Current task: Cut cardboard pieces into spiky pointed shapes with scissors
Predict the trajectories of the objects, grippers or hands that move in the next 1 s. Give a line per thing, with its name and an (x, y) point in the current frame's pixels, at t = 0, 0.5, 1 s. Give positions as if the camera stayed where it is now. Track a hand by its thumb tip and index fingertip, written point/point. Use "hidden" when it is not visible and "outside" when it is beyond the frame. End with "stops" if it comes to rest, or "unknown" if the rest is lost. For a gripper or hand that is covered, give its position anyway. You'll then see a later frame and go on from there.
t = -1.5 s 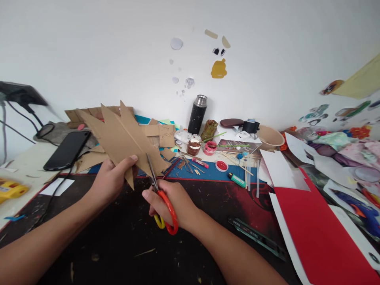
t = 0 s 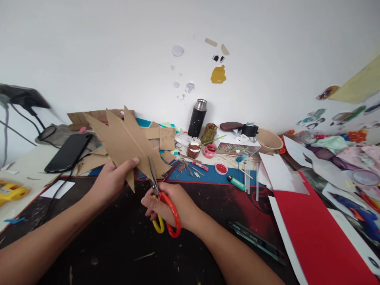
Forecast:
right hand: (134, 202)/(145, 202) (132, 214)/(144, 199) (135, 203)/(144, 202)

